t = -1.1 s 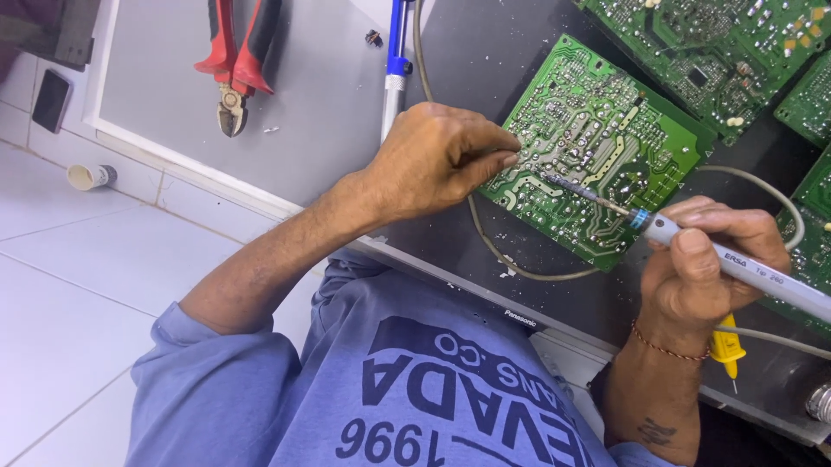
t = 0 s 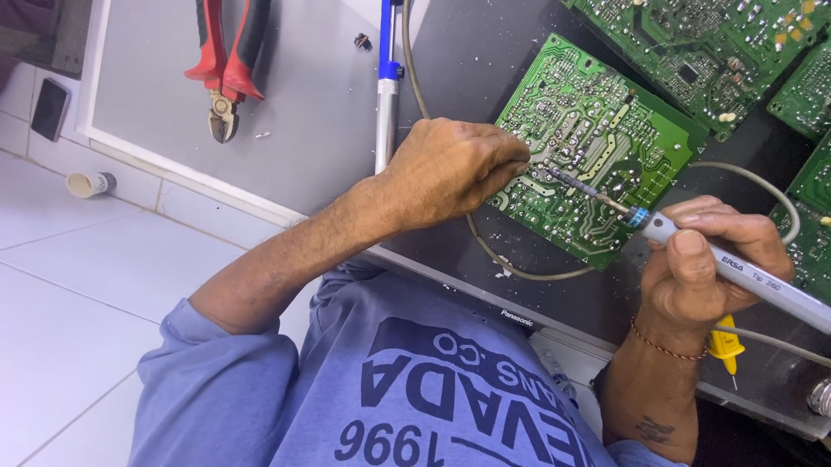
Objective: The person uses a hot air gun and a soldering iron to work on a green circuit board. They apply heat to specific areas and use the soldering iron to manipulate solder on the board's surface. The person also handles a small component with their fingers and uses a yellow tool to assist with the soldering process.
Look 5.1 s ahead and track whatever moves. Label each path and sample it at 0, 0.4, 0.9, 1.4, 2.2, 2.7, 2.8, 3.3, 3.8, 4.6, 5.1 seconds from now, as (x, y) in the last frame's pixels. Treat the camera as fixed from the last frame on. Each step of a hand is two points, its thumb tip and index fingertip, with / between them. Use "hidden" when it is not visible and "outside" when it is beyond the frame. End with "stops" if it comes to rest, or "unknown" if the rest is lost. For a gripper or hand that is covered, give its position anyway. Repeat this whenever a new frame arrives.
grey soldering iron: (701, 246) (697, 245) (675, 241) (674, 238) (670, 236) (675, 236) (675, 236) (677, 239) (669, 236) stops
small metal component: (535, 163) (534, 164) (505, 145) (491, 141) (461, 133) stops
left hand: (524, 166)/(520, 159) (521, 167)/(525, 153) (498, 153)/(494, 145) (481, 151)/(480, 144) (444, 127)/(444, 129) (441, 127)/(442, 128) (441, 127)/(442, 128) (441, 126)/(442, 127) (442, 126)/(444, 127) (410, 119)/(426, 73) (423, 120)/(428, 83)
right hand: (682, 231)/(692, 226) (678, 231)/(686, 226) (656, 224)/(668, 221) (656, 223)/(665, 219) (653, 216)/(662, 213) (659, 220)/(672, 217) (660, 220)/(672, 218) (658, 222)/(671, 218) (653, 219)/(663, 216) stops

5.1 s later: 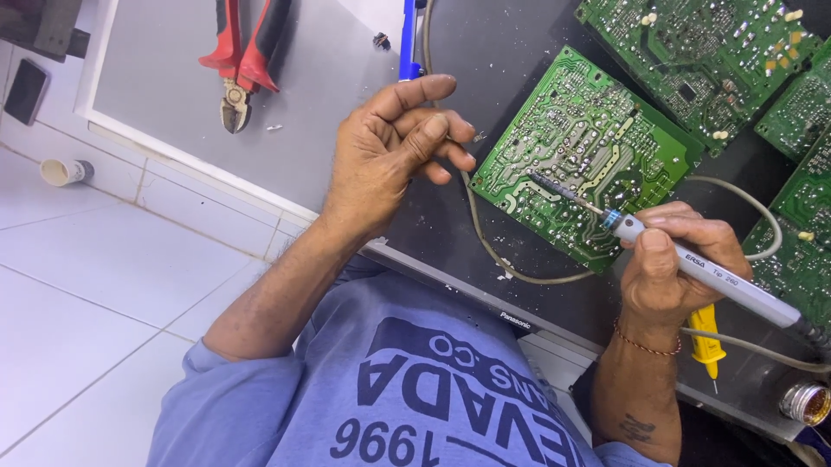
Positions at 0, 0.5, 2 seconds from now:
left hand: (445, 120)/(450, 86) (441, 117)/(451, 87) (454, 140)/(469, 95)

